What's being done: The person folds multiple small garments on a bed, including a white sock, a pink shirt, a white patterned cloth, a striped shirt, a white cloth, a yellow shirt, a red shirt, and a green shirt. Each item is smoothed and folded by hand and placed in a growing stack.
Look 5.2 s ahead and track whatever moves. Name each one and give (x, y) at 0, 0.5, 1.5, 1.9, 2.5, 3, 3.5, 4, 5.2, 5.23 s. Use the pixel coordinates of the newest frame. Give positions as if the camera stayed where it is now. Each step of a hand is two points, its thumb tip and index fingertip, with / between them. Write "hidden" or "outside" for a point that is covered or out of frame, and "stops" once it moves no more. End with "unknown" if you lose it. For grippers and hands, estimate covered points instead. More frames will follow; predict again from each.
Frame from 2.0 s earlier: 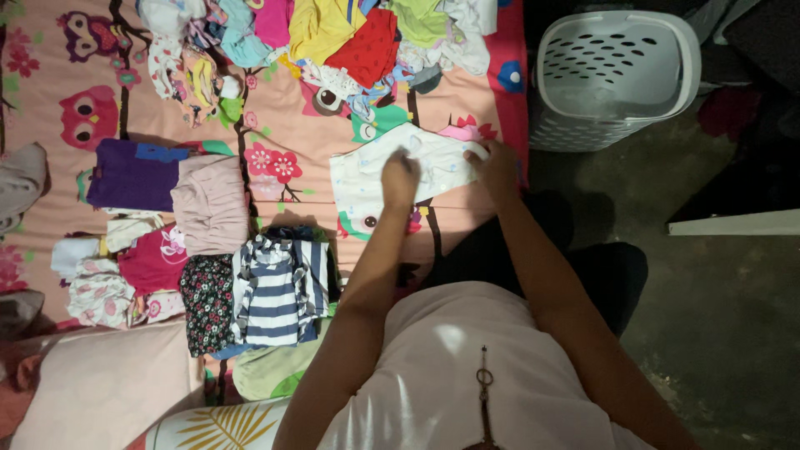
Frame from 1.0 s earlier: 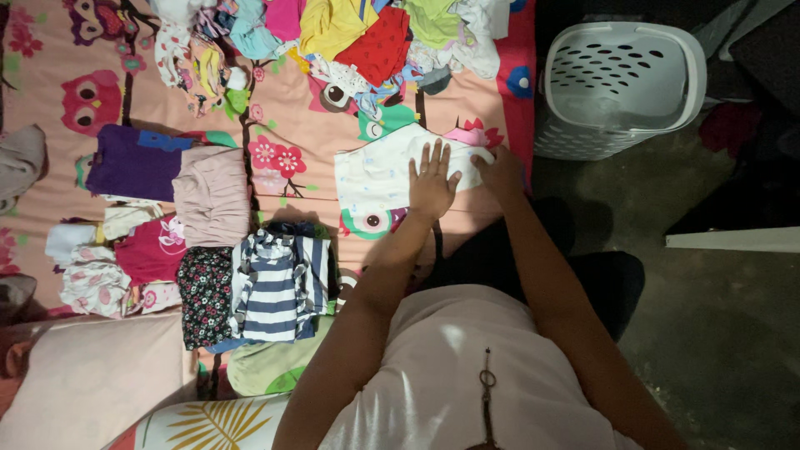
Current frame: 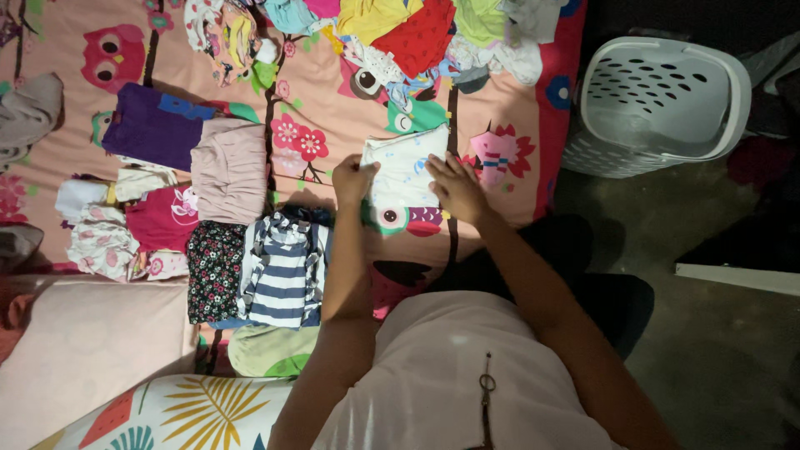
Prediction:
white garment with pale blue print: (404, 170) (398, 164) (250, 165) (114, 232) (131, 241) (142, 221) stops
yellow shirt with lettering: (372, 15) (372, 15) (372, 15) (372, 15) (372, 15) (372, 15) (372, 15) (381, 82) (401, 104) (400, 108)
red dotted shirt: (419, 37) (419, 37) (419, 37) (419, 37) (419, 37) (419, 37) (419, 37) (442, 94) hidden hidden
left hand: (377, 165)/(369, 162) (378, 160)/(380, 137) (222, 177)/(221, 160) (101, 242)/(108, 247) (114, 242)/(80, 266) (151, 169)/(105, 169) (387, 54)/(416, 24) (415, 112)/(428, 78) (410, 64)/(429, 39) (395, 65)/(411, 36)
right hand: (435, 184)/(433, 170) (419, 160)/(421, 155) (415, 176)/(405, 170) (442, 186)/(437, 176) (440, 189)/(436, 177) (451, 184)/(447, 173) (453, 189)/(449, 173) (458, 181)/(452, 171) (447, 112)/(460, 78) (457, 121)/(469, 84)

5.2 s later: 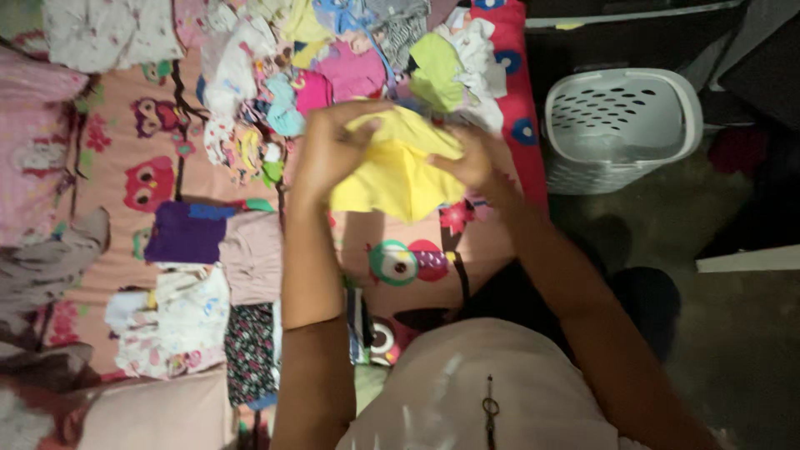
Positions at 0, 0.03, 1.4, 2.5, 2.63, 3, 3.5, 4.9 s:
yellow shirt with lettering: (398, 165) (397, 168) (418, 204) (438, 201) (438, 204) (444, 206) (438, 205) (435, 210)
left hand: (382, 124)/(392, 103) (371, 126)/(378, 104) (349, 231)/(339, 216) (374, 250)/(369, 240) (377, 255)/(369, 244) (412, 245)/(413, 233) (403, 247)/(383, 230) (390, 172)/(383, 171)
right hand: (429, 158)/(435, 131) (438, 163)/(442, 134) (478, 235)/(476, 230) (500, 219)/(508, 195) (500, 221)/(507, 195) (464, 233)/(462, 211) (494, 236)/(495, 207) (473, 161)/(479, 148)

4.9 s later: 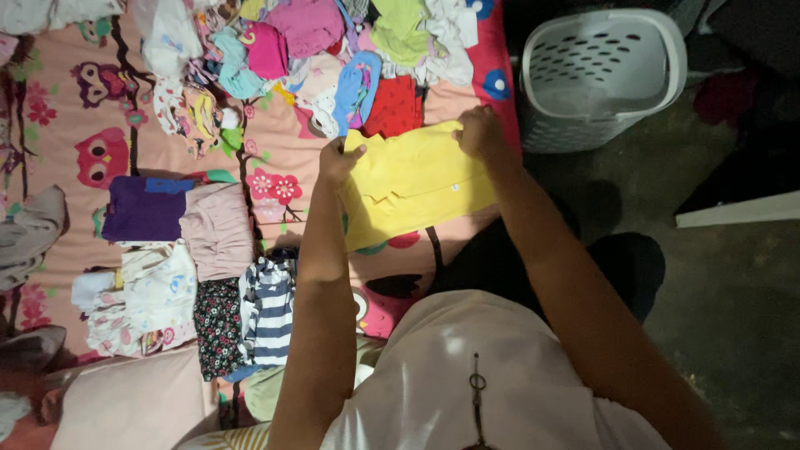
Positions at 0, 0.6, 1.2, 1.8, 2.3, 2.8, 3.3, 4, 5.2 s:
yellow shirt with lettering: (415, 181) (416, 203) (419, 205) (416, 205) (413, 202) (413, 201) (370, 214) (371, 220) (324, 207)
left hand: (363, 147)/(356, 146) (357, 219)/(363, 213) (351, 183)/(343, 190) (420, 205)/(412, 181) (450, 194)/(433, 168) (437, 203)/(422, 183) (368, 206)/(370, 195) (386, 209)/(370, 188) (326, 196)/(335, 186)
right hand: (453, 132)/(459, 117) (481, 176)/(478, 166) (415, 194)/(412, 173) (454, 177)/(467, 149) (473, 176)/(494, 165) (478, 175)/(490, 163) (400, 210)/(395, 195) (398, 216)/(396, 191) (419, 240)/(409, 235)

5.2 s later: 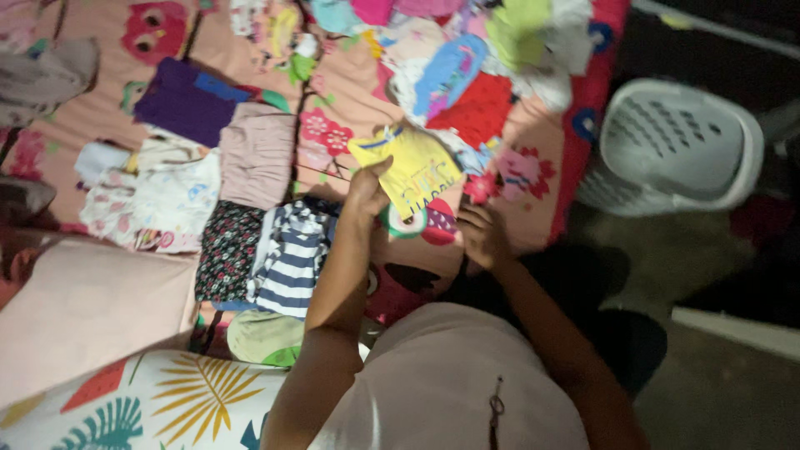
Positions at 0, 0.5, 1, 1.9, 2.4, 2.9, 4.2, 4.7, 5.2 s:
yellow shirt with lettering: (408, 169) (194, 101) (152, 98) (212, 99) stops
red dotted shirt: (478, 110) (478, 110) (478, 110) (478, 110) (481, 99) (482, 85) (482, 142) (476, 158) (479, 172)
left hand: (387, 157)/(398, 151) (167, 91)/(183, 83) (172, 116)/(162, 110) (392, 79)/(383, 55) (494, 120)/(459, 92) (503, 115)/(489, 74) (470, 41)/(472, 39) (472, 232)/(478, 210) (439, 204)/(443, 199)
right hand: (461, 235)/(455, 226) (465, 231)/(460, 221) (445, 223)/(441, 217) (487, 136)/(501, 127) (492, 114)/(505, 113) (494, 90)/(494, 95) (573, 164)/(572, 173) (565, 184)/(559, 174) (574, 209)/(580, 192)

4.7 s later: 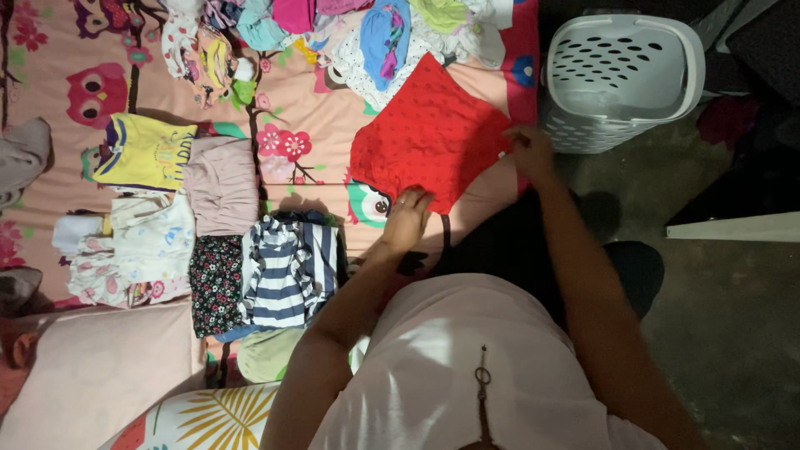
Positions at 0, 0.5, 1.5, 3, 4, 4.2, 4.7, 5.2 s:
red dotted shirt: (428, 138) (429, 151) (436, 128) (430, 145) (428, 153) (429, 158) stops
left hand: (433, 212)/(432, 188) (389, 194)/(392, 188) (351, 195)/(371, 167) (391, 183)/(390, 161) (378, 121)/(360, 111) (378, 122)/(369, 120) (380, 171)/(389, 165) (415, 164)/(393, 142)
right hand: (516, 139)/(508, 131) (521, 163)/(522, 144) (544, 155)/(536, 146) (478, 158)/(478, 145) (479, 102)/(484, 78) (479, 104)/(482, 91) (497, 143)/(496, 130) (477, 149)/(489, 124)

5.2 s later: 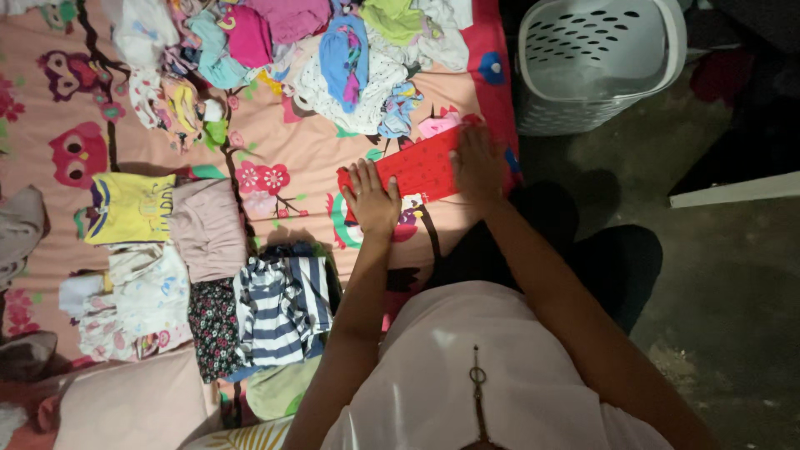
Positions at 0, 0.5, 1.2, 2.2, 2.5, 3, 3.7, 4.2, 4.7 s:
red dotted shirt: (416, 172) (411, 176) (375, 192) (373, 194) (369, 199) (110, 206) (90, 229) (83, 231) (114, 232)
left hand: (393, 182)/(369, 163) (432, 186)/(420, 162) (363, 199)/(352, 181) (353, 181)/(356, 173) (356, 184)/(348, 169) (75, 214)/(97, 187) (97, 226)/(88, 229) (112, 219)/(90, 210) (319, 153)/(279, 124)
right hand: (452, 159)/(460, 133) (463, 151)/(481, 141) (394, 196)/(394, 168) (408, 223)/(397, 222) (410, 227)/(400, 226) (431, 197)/(429, 184) (422, 185)/(418, 179) (438, 161)/(435, 154) (408, 68)/(408, 37)

